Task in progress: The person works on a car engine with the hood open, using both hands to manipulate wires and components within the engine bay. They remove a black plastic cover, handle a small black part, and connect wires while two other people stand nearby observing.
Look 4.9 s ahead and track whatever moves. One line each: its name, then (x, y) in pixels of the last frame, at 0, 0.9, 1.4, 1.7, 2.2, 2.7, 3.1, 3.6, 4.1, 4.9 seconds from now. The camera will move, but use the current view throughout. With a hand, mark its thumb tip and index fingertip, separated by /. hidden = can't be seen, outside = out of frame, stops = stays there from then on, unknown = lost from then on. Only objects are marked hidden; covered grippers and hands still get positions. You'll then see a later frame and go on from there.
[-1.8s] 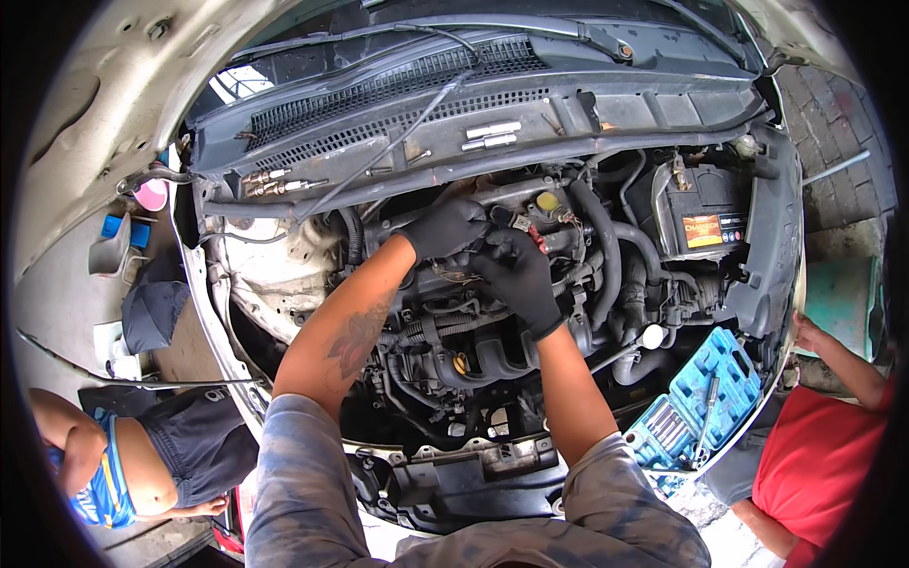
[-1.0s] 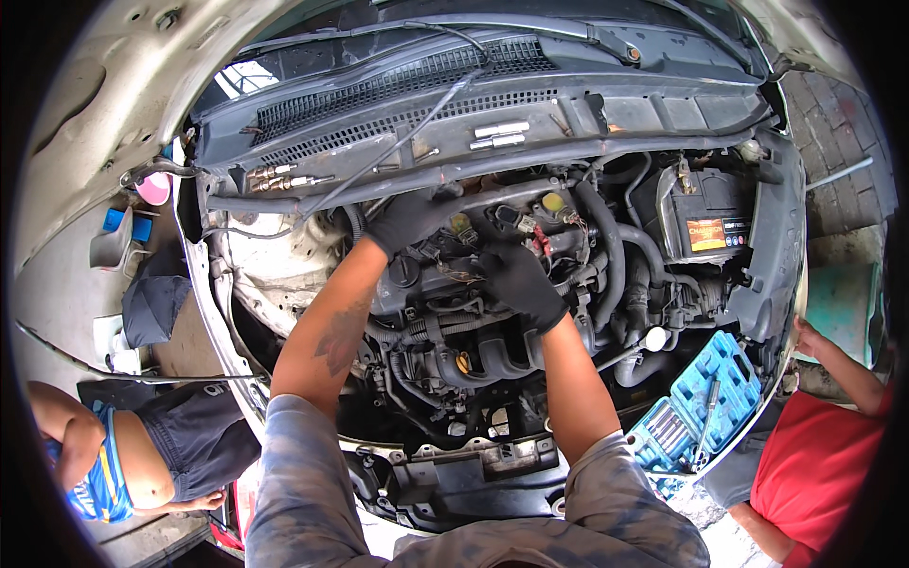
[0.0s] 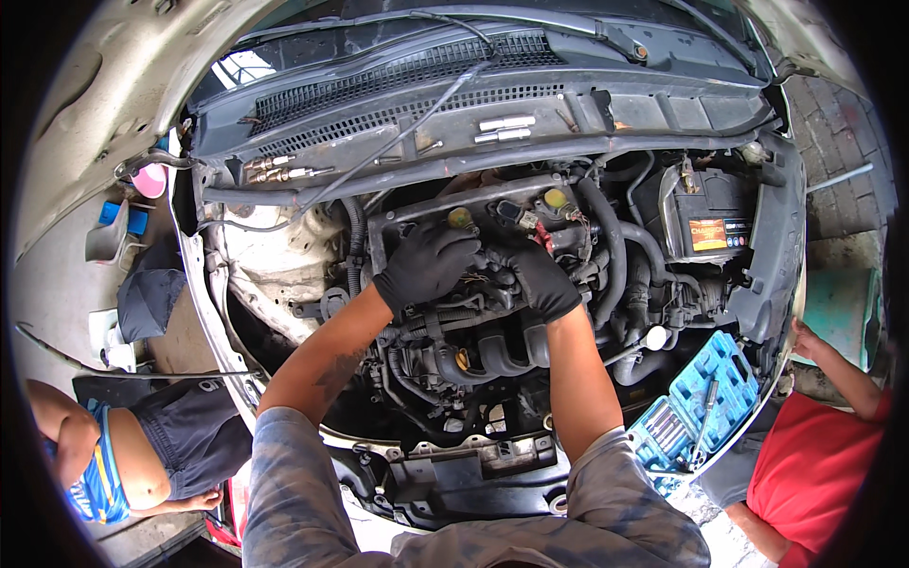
left hand: (463, 259)/(477, 243) (464, 260)/(478, 246) (494, 232)/(484, 229) (480, 226)/(474, 234) (472, 230)/(472, 228) (448, 248)/(459, 232) (463, 256)/(476, 240) (468, 252)/(467, 243) (471, 232)/(471, 226) (450, 244)/(452, 224)
right hand: (492, 248)/(474, 223) (487, 253)/(474, 228) (484, 260)/(483, 248) (477, 260)/(481, 239) (470, 252)/(474, 247) (478, 246)/(468, 213) (485, 248)/(470, 234) (483, 251)/(475, 223) (485, 255)/(494, 230) (483, 250)/(476, 247)

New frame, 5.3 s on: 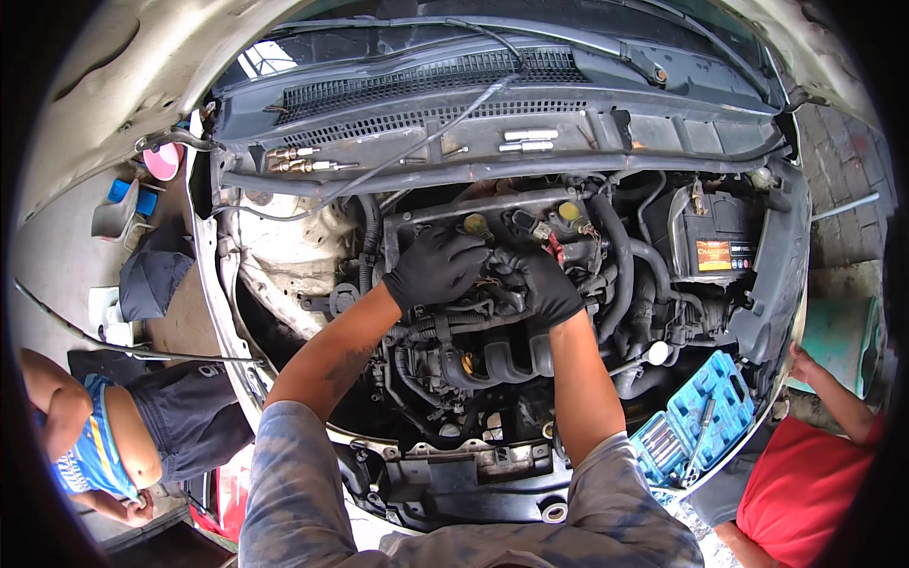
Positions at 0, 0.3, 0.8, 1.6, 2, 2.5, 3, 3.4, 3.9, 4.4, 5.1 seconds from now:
left hand: (476, 269)/(482, 252) (483, 267)/(486, 242) (480, 247)/(484, 240) (467, 212)/(473, 214) (484, 261)/(490, 242) (482, 250)/(495, 240) (473, 254)/(481, 254) (463, 237)/(462, 222) (479, 264)/(488, 247) (474, 245)/(476, 237) (456, 222)/(451, 210)
right hand: (499, 250)/(488, 230) (499, 248)/(485, 234) (496, 256)/(496, 241) (497, 249)/(502, 247) (494, 256)/(498, 251) (489, 270)/(505, 246) (497, 262)/(491, 238) (503, 259)/(495, 242) (501, 262)/(489, 249) (498, 259)/(493, 240) (506, 252)/(506, 242)

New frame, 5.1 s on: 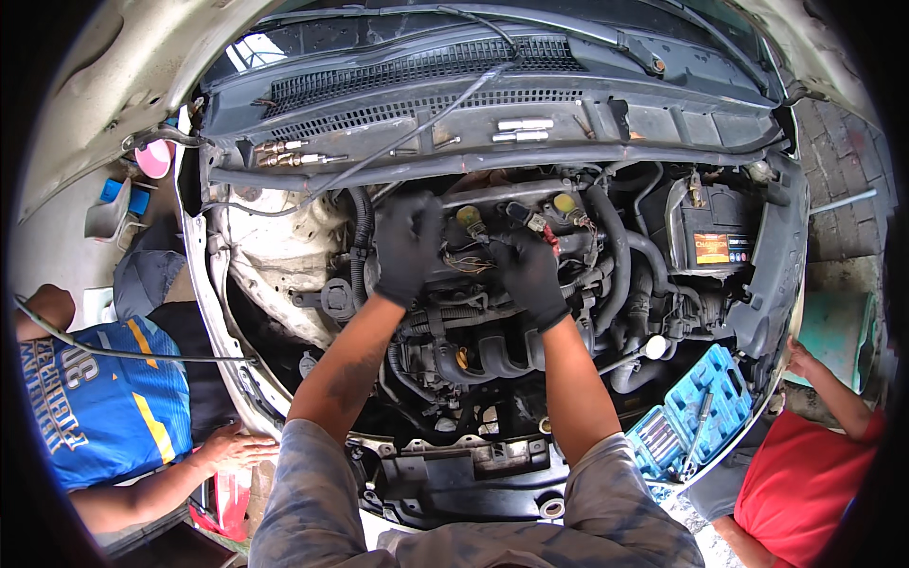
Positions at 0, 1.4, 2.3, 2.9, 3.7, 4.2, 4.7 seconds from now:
left hand: (445, 216)/(440, 204) (472, 247)/(479, 240) (484, 257)/(484, 237) (481, 248)/(484, 234) (480, 250)/(487, 238) (443, 238)/(448, 212) (343, 431)/(399, 364)
right hand: (497, 245)/(497, 235) (481, 258)/(483, 243) (496, 238)/(491, 237) (500, 240)/(496, 232) (493, 264)/(486, 247) (587, 299)/(594, 255) (428, 524)/(427, 511)

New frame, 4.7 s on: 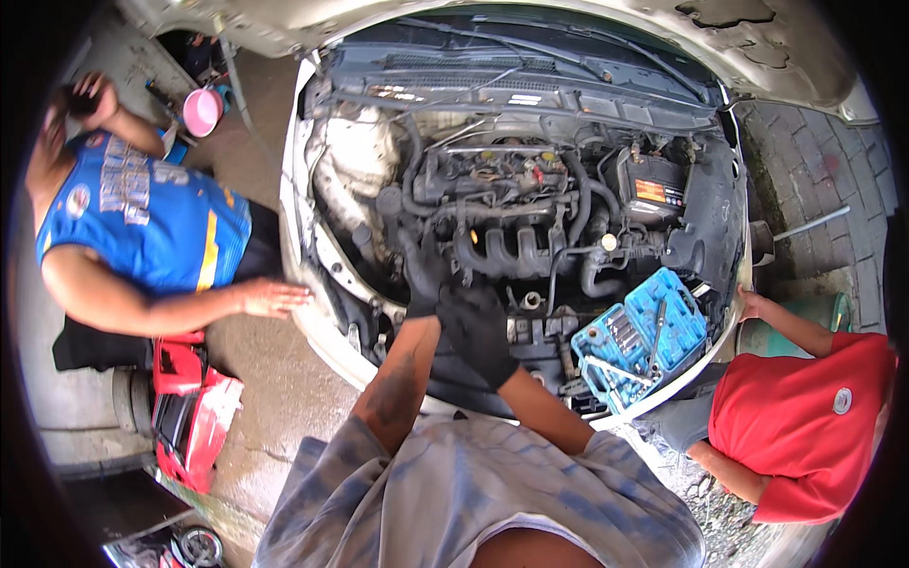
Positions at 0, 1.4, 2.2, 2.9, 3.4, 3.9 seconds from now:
roll of black electrical tape: (535, 383) (535, 383) (461, 378) (436, 404) hidden hidden
left hand: (396, 236)/(438, 216) (368, 324)/(395, 337) (365, 366)/(386, 358) (397, 389)/(415, 374) (403, 379)/(401, 369) (304, 435)/(320, 406)
right hand: (440, 314)/(445, 291) (415, 391)/(421, 364) (466, 387)/(470, 371) (439, 418)/(439, 392) (443, 369)/(440, 350) (372, 431)/(358, 417)

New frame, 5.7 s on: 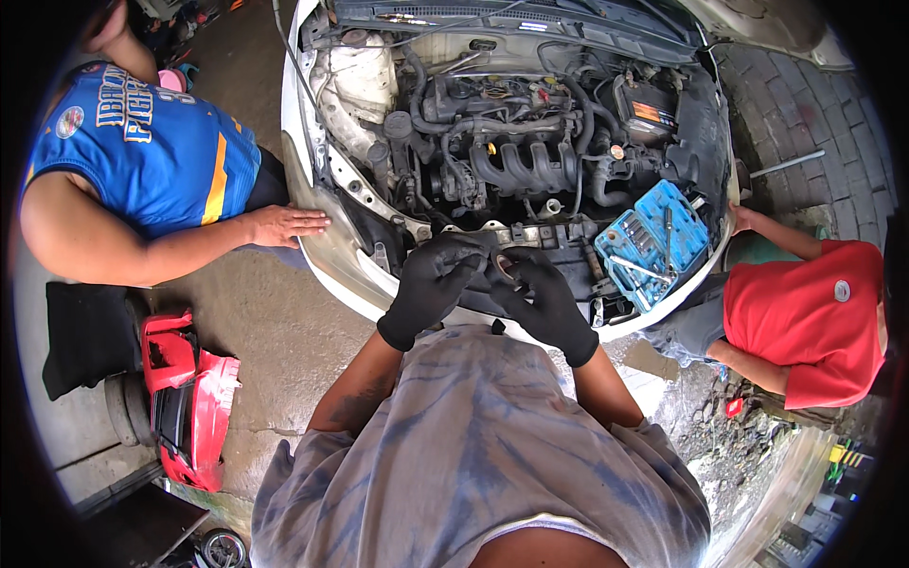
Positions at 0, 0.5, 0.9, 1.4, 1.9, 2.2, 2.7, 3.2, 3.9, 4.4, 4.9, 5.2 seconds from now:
roll of black electrical tape: (504, 267) (529, 273) (547, 279) (538, 279) hidden hidden hidden hidden hidden hidden (559, 284) (559, 284)
strip of black electrical tape: hidden (487, 258) (478, 254) (476, 260) (481, 262) hidden hidden hidden (428, 302) (438, 298) (476, 229) (462, 232)
left hand: (473, 265)/(481, 253) (453, 244)/(457, 236) (431, 233)/(437, 224) (429, 244)/(433, 237) (418, 251)/(428, 244) (390, 246)/(403, 238) (533, 308)/(528, 296) (497, 465)/(494, 445) (399, 275)/(409, 288) (426, 285)/(438, 291) (460, 248)/(469, 228) (449, 247)/(466, 243)
right hand: (497, 293)/(501, 265) (508, 289)/(525, 260) (525, 295)/(534, 272) (527, 289)/(527, 283) (543, 276)/(543, 265) (562, 275)/(567, 265) (555, 303)/(553, 288) (557, 434)/(565, 419) (562, 270)/(576, 242) (526, 309)/(553, 258) (474, 296)/(497, 222) (475, 272)/(469, 228)

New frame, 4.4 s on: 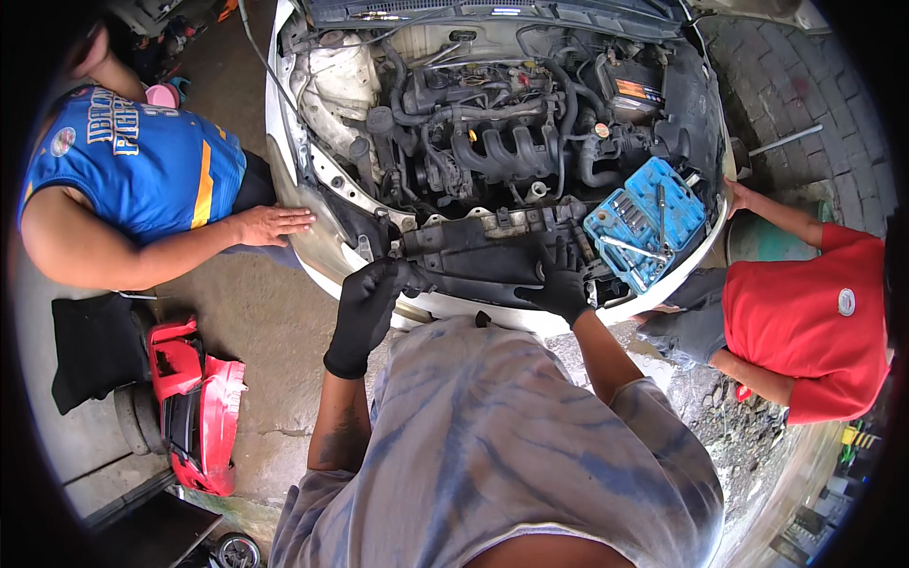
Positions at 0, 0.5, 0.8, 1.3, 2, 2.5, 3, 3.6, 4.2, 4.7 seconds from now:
strip of black electrical tape: (413, 283) (445, 210) (431, 215) (421, 244) (475, 267) (478, 270) (464, 235) (474, 225) hidden hidden
left hand: (399, 270)/(413, 276) (428, 230)/(440, 211) (417, 230)/(437, 226) (343, 230)/(356, 212) (445, 236)/(471, 246) (452, 241)/(467, 254) (449, 244)/(459, 231) (459, 229)/(463, 220) (453, 139)/(457, 135) (476, 87)/(480, 80)
right hand: (516, 295)/(541, 241) (448, 279)/(464, 201) (446, 254)/(439, 211) (456, 267)/(458, 251) (491, 280)/(486, 263) (498, 284)/(486, 263) (531, 260)/(534, 203) (491, 241)/(482, 224) (518, 130)/(515, 126) (503, 83)/(501, 82)

